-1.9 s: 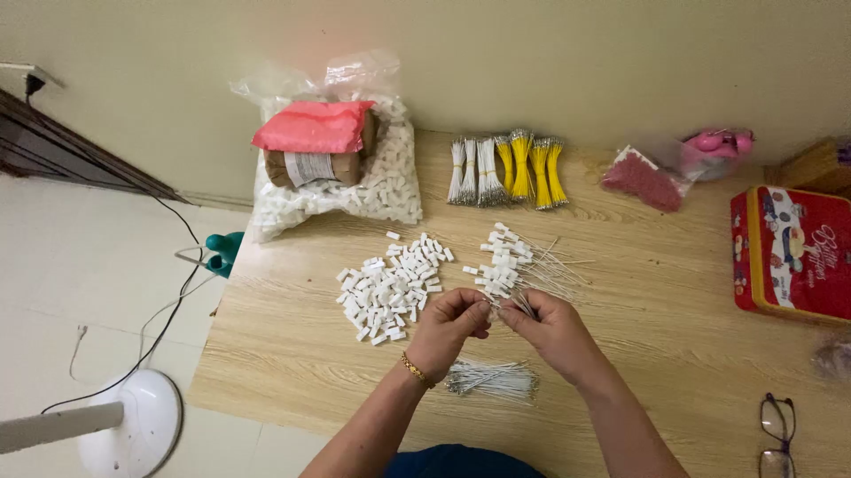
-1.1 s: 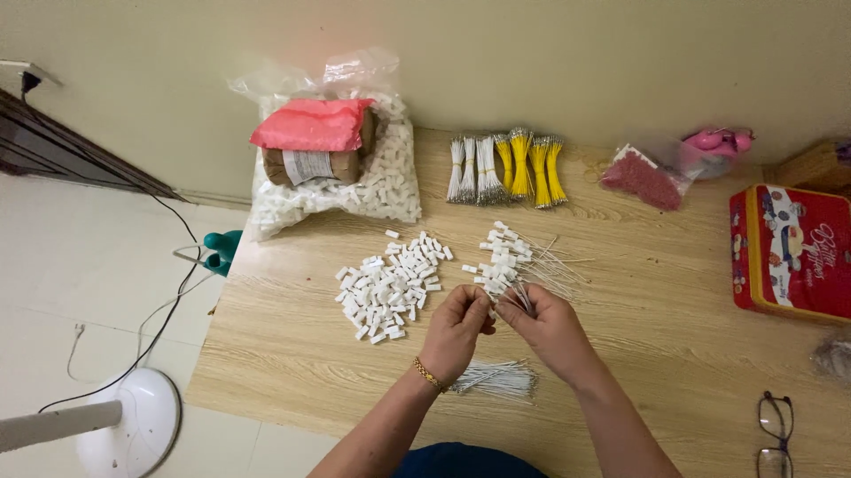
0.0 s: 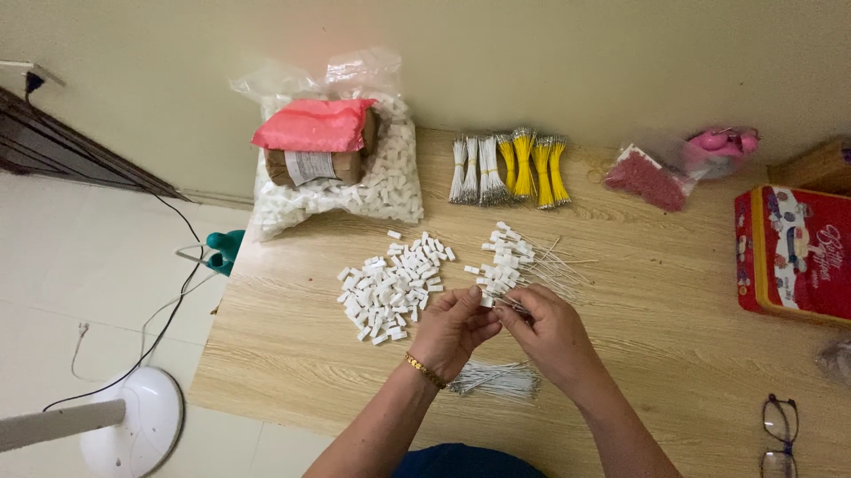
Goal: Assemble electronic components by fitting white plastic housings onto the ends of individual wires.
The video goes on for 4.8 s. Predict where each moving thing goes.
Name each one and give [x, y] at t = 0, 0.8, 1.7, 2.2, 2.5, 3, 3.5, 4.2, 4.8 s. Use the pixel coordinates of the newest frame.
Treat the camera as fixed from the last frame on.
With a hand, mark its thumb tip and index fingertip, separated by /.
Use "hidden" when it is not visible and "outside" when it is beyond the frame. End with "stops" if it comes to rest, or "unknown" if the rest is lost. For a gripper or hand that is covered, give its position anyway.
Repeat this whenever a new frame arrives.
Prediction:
small bunch of white wires: [517, 307] [512, 303] [542, 293] [534, 299] [530, 301] [531, 299] [523, 299] [519, 314] [535, 296]
white plastic housing: hidden hidden hidden [506, 308] [492, 295] [490, 289] [496, 295] [480, 316] [480, 316]
left hand: [473, 289]/[475, 299] [481, 290]/[480, 300] [475, 263]/[475, 250] [491, 288]/[496, 286] [481, 285]/[487, 279] [474, 285]/[482, 276] [484, 289]/[489, 281] [444, 265]/[443, 257] [462, 258]/[460, 251]
right hand: [503, 312]/[503, 307] [507, 310]/[505, 312] [523, 295]/[524, 291] [516, 304]/[514, 291] [513, 308]/[512, 297] [514, 306]/[518, 298] [511, 304]/[513, 302] [514, 314]/[512, 312] [518, 294]/[518, 290]

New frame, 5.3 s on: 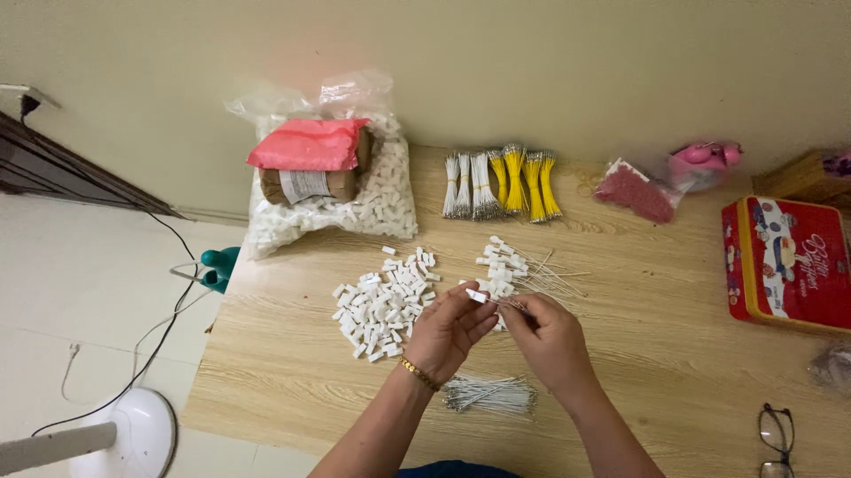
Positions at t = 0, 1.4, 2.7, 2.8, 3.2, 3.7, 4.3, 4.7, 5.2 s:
small bunch of white wires: [517, 308] [509, 314] [531, 314] [529, 314] [530, 319] [515, 319] [506, 329] [510, 326] [520, 311]
white plastic housing: [476, 295] [486, 309] hidden hidden hidden hidden hidden hidden hidden
white plastic housing: hidden hidden [478, 307] [488, 309] [485, 308] [484, 309] [487, 324] hidden hidden
left hand: [466, 294]/[472, 285] [476, 308]/[479, 302] [481, 317]/[478, 300] [481, 311]/[482, 299] [472, 307]/[479, 298] [471, 305]/[475, 301] [476, 320]/[475, 317] [433, 312]/[431, 301] [440, 306]/[439, 297]
right hand: [502, 314]/[501, 310] [504, 320]/[505, 321] [511, 318]/[509, 312] [510, 321]/[509, 313] [510, 328]/[508, 319] [503, 324]/[499, 314] [503, 334]/[503, 335] [512, 331]/[505, 330] [516, 316]/[516, 314]

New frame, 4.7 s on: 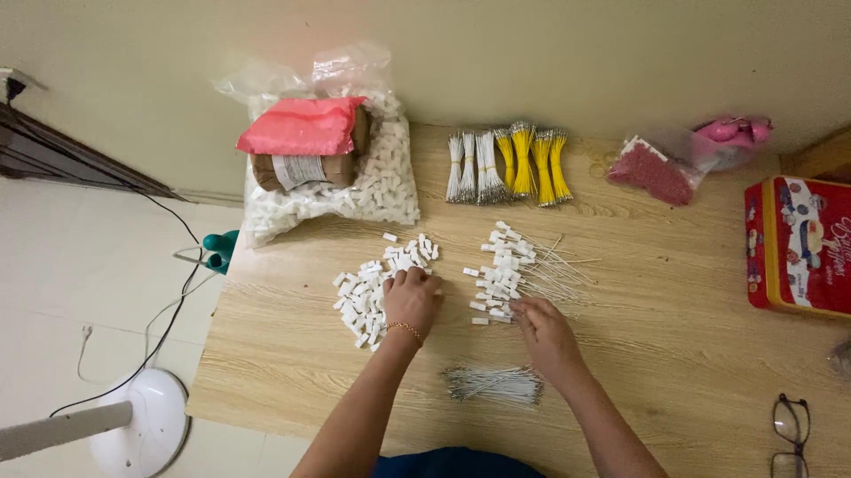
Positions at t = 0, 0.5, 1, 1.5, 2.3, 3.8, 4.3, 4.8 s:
small bunch of white wires: [519, 312] [530, 297] [519, 311] [527, 315] [526, 315] [516, 321] [526, 310] [525, 317]
left hand: [439, 296]/[437, 284] [446, 291]/[444, 281] [490, 307]/[491, 302] [492, 308]/[493, 305] [471, 290]/[486, 300] [432, 291]/[434, 285] [480, 310]/[478, 292] [484, 307]/[489, 293]
right hand: [521, 318]/[513, 315] [525, 302]/[526, 300] [510, 319]/[504, 316] [511, 323]/[506, 311] [516, 322]/[512, 315] [513, 320]/[506, 312] [513, 317]/[515, 311] [514, 320]/[507, 315]

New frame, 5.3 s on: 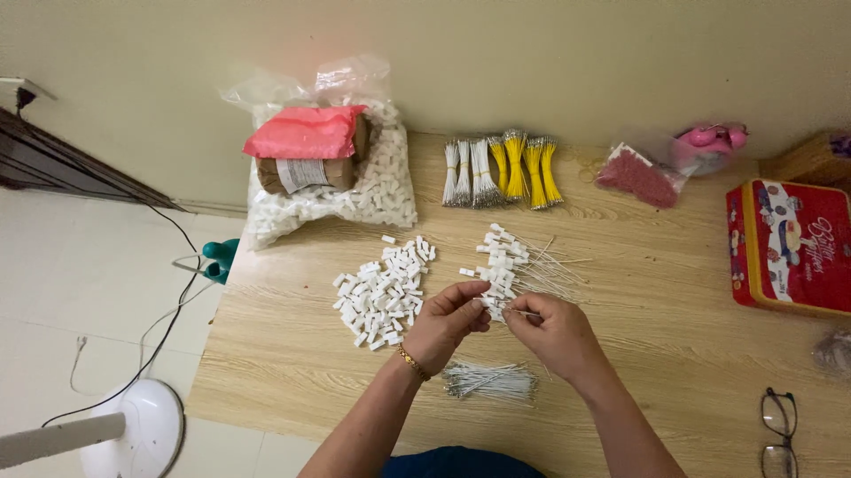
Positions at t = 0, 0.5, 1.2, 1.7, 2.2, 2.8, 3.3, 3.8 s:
left hand: [479, 300]/[487, 285] [476, 302]/[484, 291] [473, 299]/[482, 289] [474, 301]/[482, 291] [477, 302]/[484, 292] [482, 306]/[487, 296] [484, 308]/[488, 302] [485, 314]/[488, 307]

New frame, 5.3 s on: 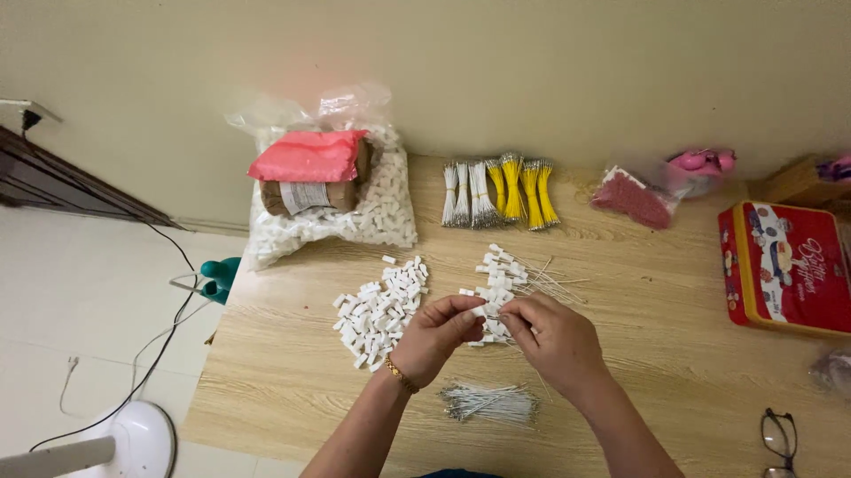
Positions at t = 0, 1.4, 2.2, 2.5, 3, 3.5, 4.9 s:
white plastic housing: [479, 312] [485, 320] [483, 321] [486, 327] [486, 335] [469, 339] [469, 339]
left hand: [472, 317]/[483, 306] [475, 324]/[482, 317] [473, 319]/[478, 311] [475, 326]/[479, 319] [476, 334]/[481, 327] [431, 340]/[423, 317] [416, 412]/[421, 391]
right hand: [506, 317]/[506, 318] [506, 325]/[508, 326] [499, 329]/[499, 333] [499, 335]/[498, 339] [501, 340]/[499, 343] [481, 360]/[475, 345] [473, 406]/[479, 395]

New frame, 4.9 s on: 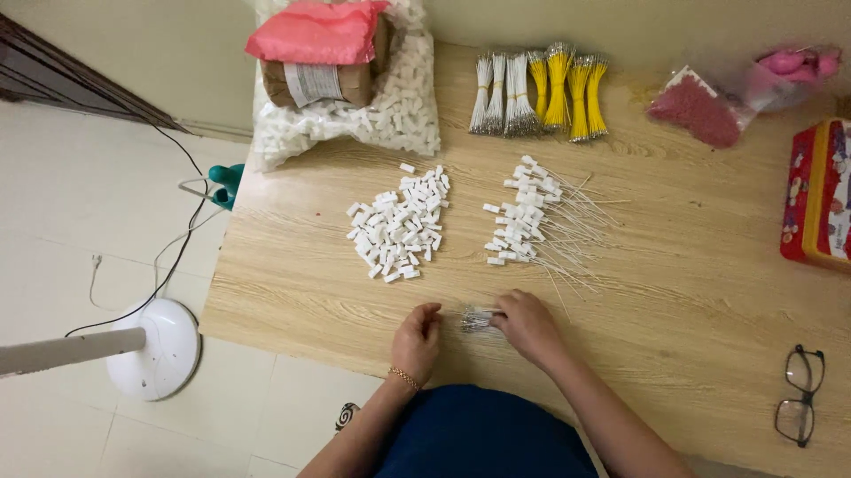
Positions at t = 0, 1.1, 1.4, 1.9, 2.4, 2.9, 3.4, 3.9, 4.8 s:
small bunch of white wires: [481, 316] [520, 281] [511, 273] [529, 275] [526, 268] [529, 278] [528, 270] [536, 268] [543, 267]
white plastic housing: hidden hidden hidden hidden hidden hidden [482, 259] [506, 270] [497, 262]
left hand: [435, 329]/[441, 309] [458, 234]/[465, 221] [469, 200]/[478, 194] [437, 242]/[430, 235] [450, 254]/[445, 248] [457, 255]/[448, 243] [489, 275]/[484, 248] [498, 275]/[504, 263] [485, 262]/[490, 244]
right hand: [493, 326]/[500, 317] [516, 288]/[508, 275] [510, 277]/[512, 287] [518, 280]/[517, 280] [516, 272]/[511, 265] [514, 285]/[511, 282] [513, 276]/[506, 273] [517, 276]/[515, 277] [523, 277]/[521, 269]

